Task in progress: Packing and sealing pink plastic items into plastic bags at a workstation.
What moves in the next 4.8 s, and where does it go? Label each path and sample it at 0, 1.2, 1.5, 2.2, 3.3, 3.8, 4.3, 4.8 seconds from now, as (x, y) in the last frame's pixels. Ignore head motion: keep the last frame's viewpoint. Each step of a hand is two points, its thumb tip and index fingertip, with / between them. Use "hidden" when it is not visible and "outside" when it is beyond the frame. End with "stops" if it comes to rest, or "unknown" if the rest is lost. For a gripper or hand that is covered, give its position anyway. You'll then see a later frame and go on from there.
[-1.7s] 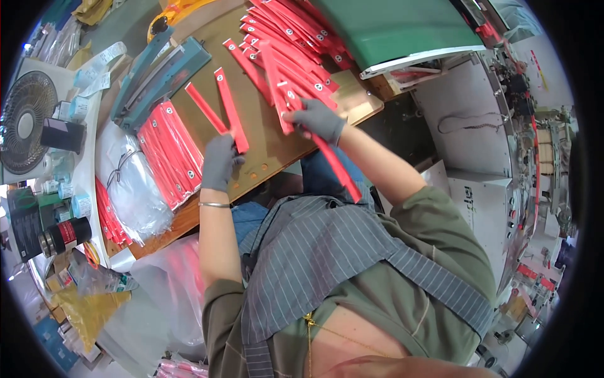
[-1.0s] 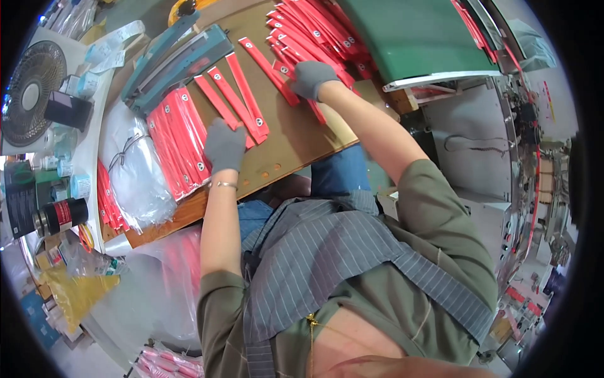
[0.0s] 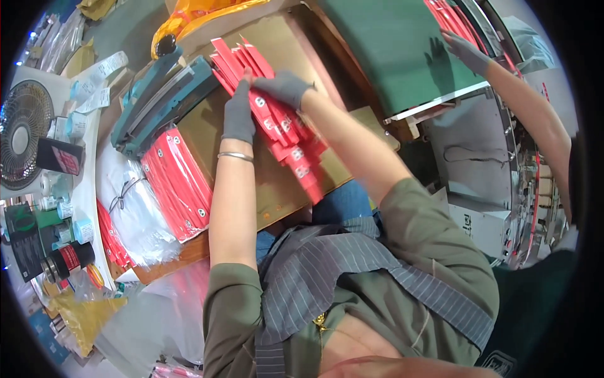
bundle of pink strips: (272, 113) (186, 106) (219, 148) (256, 258) (276, 260) (268, 257) (291, 257) (285, 231)
clear plastic bag: hidden hidden hidden hidden hidden (171, 207) (240, 207) (273, 224)
left hand: (245, 78)/(256, 89) (228, 147)/(197, 110) (243, 173)/(195, 116) (175, 225)/(177, 217) (173, 250)/(175, 249) (168, 211)/(182, 212) (243, 211)/(232, 222) (249, 225)/(248, 240)
right hand: (252, 83)/(267, 84) (215, 137)/(206, 79) (234, 183)/(206, 103) (216, 215)/(216, 217) (235, 210)/(231, 210) (225, 208)/(212, 199) (237, 189)/(215, 176) (285, 192)/(293, 183)

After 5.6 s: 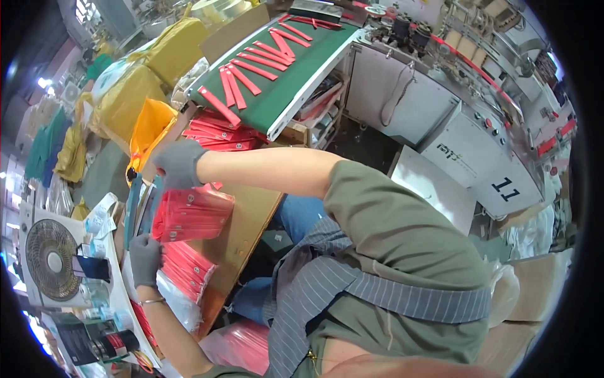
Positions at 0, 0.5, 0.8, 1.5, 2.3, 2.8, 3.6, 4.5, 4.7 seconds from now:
bundle of pink strips: (192, 215) (188, 199) (177, 250) (192, 238) (180, 283) (162, 275) (162, 275) hidden hidden
clear plastic bag: (192, 213) (185, 196) (175, 249) (189, 236) (180, 283) (162, 275) (162, 275) hidden hidden
bundle of pink strips: (219, 134) (219, 134) (219, 134) (219, 134) (219, 134) (219, 134) (219, 134) (219, 134) (212, 156)
teal heat sealer: (142, 206) (142, 206) (142, 206) (132, 221) (145, 214) stops
single pink strip: hidden hidden hidden hidden (300, 16) (313, 18) (280, 165) (124, 291) (115, 300)
left hand: (143, 232)/(146, 235) (139, 213)/(142, 206) (118, 231)/(104, 222) (150, 231)/(152, 229) (147, 247)/(151, 245) (196, 201)/(184, 207) (280, 184)/(284, 187) (113, 276)/(102, 275) (174, 210)/(168, 212)
right hand: (166, 180)/(165, 176) (177, 158)/(177, 151) (146, 221)/(149, 205) (109, 189)/(113, 180) (177, 114)/(181, 103) (322, 27)/(332, 25) (316, 148)/(321, 152) (215, 174)/(219, 160) (190, 147)/(203, 117)

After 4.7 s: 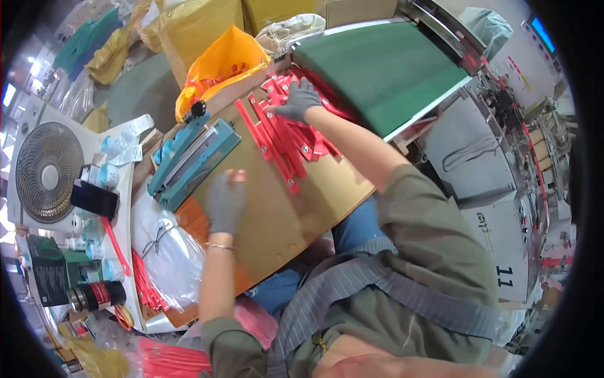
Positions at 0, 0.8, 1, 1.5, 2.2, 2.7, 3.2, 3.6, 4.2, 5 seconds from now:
bundle of pink strips: (294, 128) (290, 192) (296, 234) (236, 186) (292, 275) (296, 273) (296, 281) (315, 268) (325, 267) (330, 277)
clear plastic bag: hidden hidden hidden hidden hidden hidden hidden hidden (260, 276) (335, 275)
single pink strip: hidden hidden hidden hidden hidden hidden (246, 234) (281, 249) (288, 235) hidden
left hand: (233, 173)/(221, 170) (281, 190)/(278, 190) (293, 242)/(283, 224) (269, 216)/(234, 188) (225, 258)/(227, 251) (153, 279)/(148, 283) (235, 271)/(247, 285) (171, 258)/(170, 261) (201, 232)/(216, 239) (308, 278)/(298, 289)
right hand: (276, 107)/(301, 82) (287, 178)/(284, 179) (297, 234)/(295, 220) (268, 224)/(230, 146) (257, 239)/(254, 242) (262, 225)/(264, 229) (252, 238)/(232, 229) (275, 224)/(270, 226) (285, 221)/(268, 217) (314, 256)/(312, 241)

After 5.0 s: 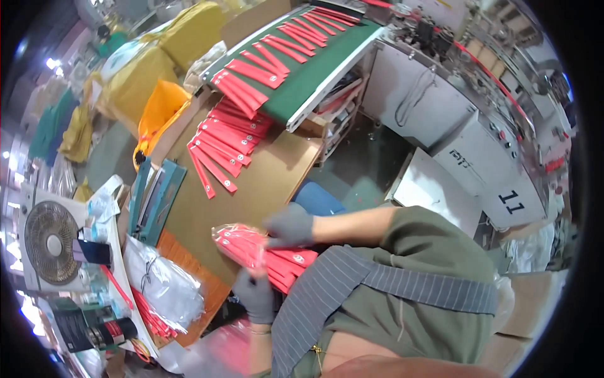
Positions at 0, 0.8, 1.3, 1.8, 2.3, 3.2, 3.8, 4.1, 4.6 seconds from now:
bundle of pink strips: (266, 255) (194, 208) (174, 236) (202, 224) (189, 224) (181, 253) stops
clear plastic bag: (245, 246) (191, 206) (172, 234) (199, 220) (187, 222) (181, 253) stops
clear plastic bag: hidden hidden hidden hidden hidden hidden (193, 254) (202, 256) (201, 212)
left hand: (260, 264)/(257, 277) (152, 216)/(156, 214) (148, 225)/(152, 215) (186, 217)/(185, 212) (170, 219)/(172, 218) (166, 290)/(166, 292) (194, 269)/(194, 258) (165, 273)/(156, 252) (212, 171)/(208, 175)
right hand: (263, 243)/(259, 231) (191, 151)/(192, 154) (170, 200)/(167, 182) (143, 155)/(150, 149) (153, 163)/(158, 159) (210, 176)/(208, 161) (206, 225)/(212, 220) (221, 191)/(220, 173) (242, 87)/(253, 71)

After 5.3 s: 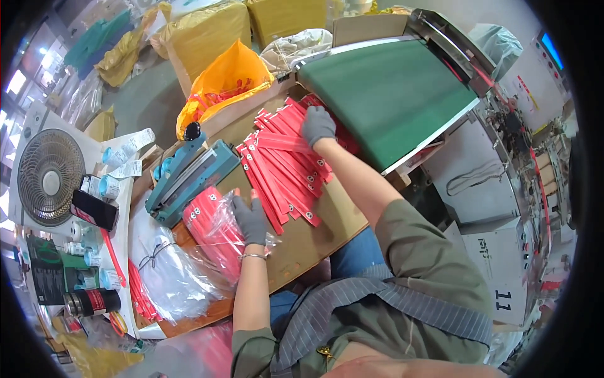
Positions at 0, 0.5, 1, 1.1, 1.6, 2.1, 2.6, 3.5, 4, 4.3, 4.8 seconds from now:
bundle of pink strips: (285, 163) (285, 163) (285, 163) (285, 163) (285, 163) (285, 163) (285, 163) (240, 165) (262, 202) (270, 218) (317, 297)
clear plastic bag: (236, 225) (220, 240) (216, 241) (216, 241) (216, 241) (216, 241) (216, 241) (216, 241) (216, 241) (216, 241) (253, 231)
single pink strip: hidden (277, 99) (211, 195) (219, 200) (222, 203) (221, 202) (218, 206) hidden hidden hidden hidden
left hand: (253, 193)/(236, 191) (232, 208)/(224, 206) (233, 216)/(238, 213) (234, 213)/(240, 212) (236, 211)/(244, 211) (235, 212)/(240, 209) (236, 216)/(245, 217) (267, 208)/(245, 183) (281, 227)/(259, 194) (289, 238)/(265, 204) (279, 276)/(288, 249)
right hand: (302, 122)/(308, 115) (275, 117)/(277, 106) (210, 183)/(212, 177) (205, 150)/(213, 138) (201, 136)/(207, 135) (198, 137)/(204, 137) (203, 133)/(212, 128) (264, 203)/(249, 161) (275, 237)/(260, 156) (276, 255)/(257, 181) (276, 262)/(263, 260)

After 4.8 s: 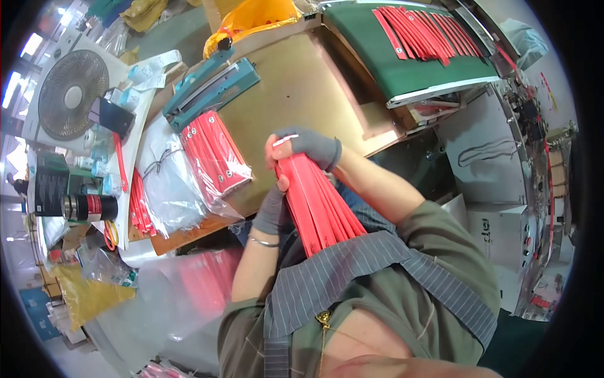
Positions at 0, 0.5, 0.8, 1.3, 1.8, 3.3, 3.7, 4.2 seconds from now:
bundle of pink strips: (215, 153) (215, 153) (215, 153) (215, 153) (215, 153) hidden (194, 244) (160, 306)
clear plastic bag: (215, 153) (215, 153) (215, 153) (215, 153) (215, 153) hidden (194, 244) (160, 306)
bundle of pink strips: (313, 200) (315, 204) (316, 202) (281, 98) (264, 135) (223, 143) (222, 99) (123, 301)
clear plastic bag: (261, 145) (301, 138) (300, 181) (276, 88) (265, 127) (234, 146) (243, 85) (139, 263)
left hand: (278, 173)/(292, 156) (285, 187)/(282, 189) (319, 202)/(303, 209) (228, 82)/(229, 82) (239, 92)/(241, 87) (208, 126)/(206, 124) (177, 245)/(170, 240) (142, 325)/(144, 312)
right hand: (277, 152)/(265, 154) (317, 149)/(291, 158) (333, 180)/(332, 172) (312, 47)/(311, 43) (273, 89)/(282, 76) (228, 74)/(237, 66) (214, 93)/(206, 86) (131, 298)/(111, 276)

